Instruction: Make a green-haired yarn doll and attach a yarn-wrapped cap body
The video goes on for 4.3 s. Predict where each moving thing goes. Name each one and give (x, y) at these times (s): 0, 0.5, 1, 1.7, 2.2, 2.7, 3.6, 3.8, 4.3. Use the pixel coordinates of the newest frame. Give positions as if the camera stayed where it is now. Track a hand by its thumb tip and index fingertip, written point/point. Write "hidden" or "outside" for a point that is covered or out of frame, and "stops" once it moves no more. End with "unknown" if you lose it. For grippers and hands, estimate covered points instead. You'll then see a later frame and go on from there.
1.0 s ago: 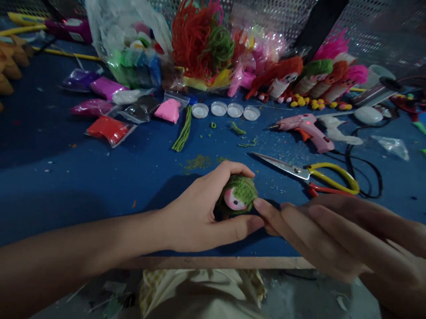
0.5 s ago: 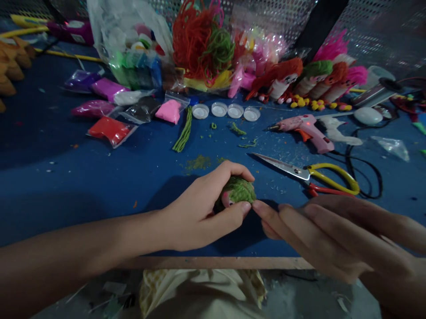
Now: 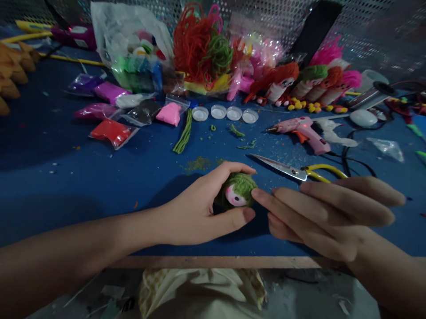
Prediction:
doll head with green yarn hair: (238, 191) (236, 184) (237, 184) (237, 184) (236, 185) (235, 184) (242, 195) (241, 187) (236, 181)
left hand: (254, 214)/(254, 176) (253, 205)/(252, 167) (251, 204)/(250, 167) (256, 205)/(255, 164) (253, 202)/(257, 166) (255, 199)/(258, 171) (259, 216)/(253, 166) (257, 207)/(252, 171) (255, 201)/(252, 156)

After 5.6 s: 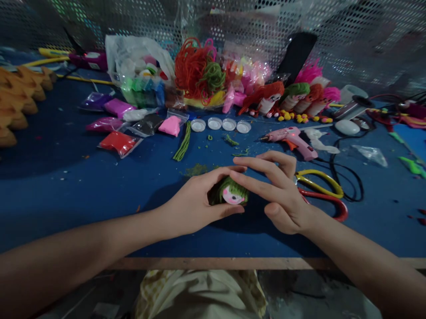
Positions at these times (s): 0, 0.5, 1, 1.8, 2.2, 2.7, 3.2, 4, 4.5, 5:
doll head with green yarn hair: (233, 192) (231, 191) (227, 182) (230, 187) (232, 194) (233, 195) (236, 199) (221, 190) stops
left hand: (249, 210)/(244, 178) (248, 210)/(241, 175) (246, 202)/(238, 162) (247, 206)/(239, 178) (248, 220)/(238, 176) (243, 219)/(245, 178) (242, 224)/(248, 182) (223, 154)/(226, 161) (214, 150)/(217, 154) (230, 162)/(226, 154)
right hand: (267, 213)/(231, 171) (252, 238)/(226, 168) (270, 251)/(238, 167) (248, 226)/(230, 165) (247, 200)/(228, 174) (249, 196)/(238, 186) (252, 204)/(244, 196) (253, 153)/(246, 153) (235, 144)/(234, 148) (233, 142)/(233, 151)

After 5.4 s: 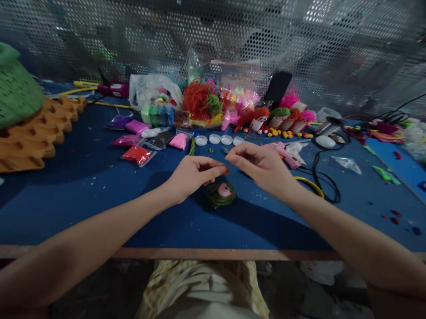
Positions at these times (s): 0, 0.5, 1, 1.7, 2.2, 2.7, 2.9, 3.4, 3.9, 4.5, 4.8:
doll head with green yarn hair: (222, 192) (222, 192) (224, 189) (232, 193) (233, 192) (233, 192) (233, 192) (231, 192) (234, 203) (236, 216) (236, 216)
pink hot glue gun: (282, 151) (276, 149) (283, 142) (292, 156) (285, 160) (284, 159) (286, 158) (292, 161) (271, 151) (267, 152) (267, 152)
small thin green yarn snippet: (226, 159) (238, 161) (238, 161) (238, 161) (238, 161) (238, 161) (238, 161) (238, 161) (238, 161) (214, 171) (212, 172)
left hand: (228, 171)/(225, 173) (213, 172)/(213, 156) (221, 197)/(226, 173) (221, 196)/(237, 181) (222, 196)/(238, 179) (222, 196)/(237, 179) (222, 196)/(237, 179) (225, 200)/(234, 182) (229, 213)/(240, 194) (223, 224)/(243, 207) (223, 224)/(242, 207)
right hand: (232, 155)/(231, 160) (274, 156)/(283, 159) (282, 151)/(291, 143) (272, 166)/(283, 155) (271, 169)/(278, 163) (274, 169)/(280, 163) (276, 168)/(280, 164) (280, 166)/(284, 148) (272, 158)/(280, 147) (216, 169)/(216, 173) (215, 169)/(215, 175)

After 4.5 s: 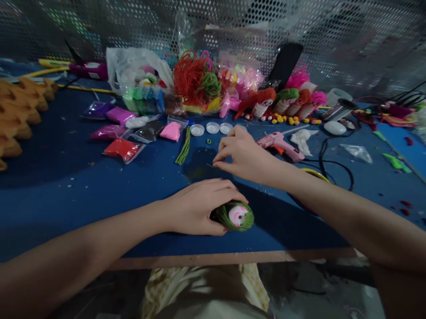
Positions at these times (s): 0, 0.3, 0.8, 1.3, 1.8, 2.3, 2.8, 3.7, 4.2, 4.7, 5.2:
doll head with green yarn hair: (238, 216) (239, 216) (234, 205) (236, 205) (235, 204) (235, 198) (234, 192) stops
small thin green yarn snippet: (213, 166) (210, 167) (246, 182) (251, 192) (249, 194) hidden hidden hidden hidden hidden hidden
left hand: (225, 226)/(246, 206) (225, 226)/(245, 206) (225, 218)/(244, 197) (224, 217)/(244, 195) (226, 217)/(245, 196) (226, 211)/(245, 187) (225, 202)/(242, 179) (228, 207)/(248, 179) (230, 209)/(246, 186) (229, 209)/(246, 188) (227, 208)/(249, 186)
right hand: (215, 163)/(215, 167) (213, 163)/(214, 170) (246, 188)/(256, 191) (247, 204)/(254, 205) (247, 207)/(252, 204) (254, 182)/(251, 190) (262, 190)/(243, 188) (263, 186)/(246, 186) (263, 186)/(247, 187) (266, 189)/(250, 189) (264, 192)/(248, 190)

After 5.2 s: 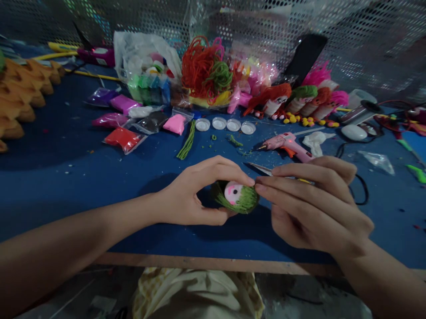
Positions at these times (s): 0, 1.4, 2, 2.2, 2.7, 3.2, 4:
doll head with green yarn hair: (238, 195) (238, 191) (234, 180) (230, 168) (213, 155) (220, 165) (231, 183)
left hand: (228, 210)/(255, 189) (231, 211)/(251, 185) (233, 202)/(245, 171) (228, 186)/(236, 156) (215, 161)/(216, 140) (222, 172)/(224, 152) (231, 190)/(234, 169)
right hand: (271, 198)/(253, 193) (280, 199)/(259, 191) (258, 200)/(266, 198) (262, 189)/(278, 197) (268, 158)/(264, 160) (252, 176)/(252, 182) (248, 193)/(245, 160)

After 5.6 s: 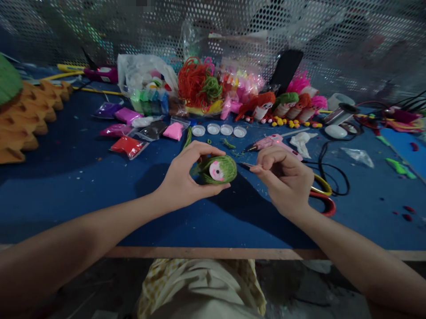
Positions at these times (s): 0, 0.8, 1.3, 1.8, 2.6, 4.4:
doll head with green yarn hair: (220, 170) (223, 171) (224, 181) (226, 182) (230, 170) (223, 154)
scissors with yellow and red handles: (313, 190) (313, 190) (313, 190) (313, 190) (313, 190) (292, 179)
left hand: (227, 182)/(223, 156) (225, 185)/(221, 157) (226, 191)/(227, 170) (225, 191)/(228, 171) (229, 183)/(225, 160) (229, 167)/(226, 139)
right hand: (249, 166)/(263, 172) (232, 183)/(230, 159) (234, 191)/(229, 169) (234, 193)/(230, 173) (239, 178)/(243, 150) (324, 193)/(324, 208)

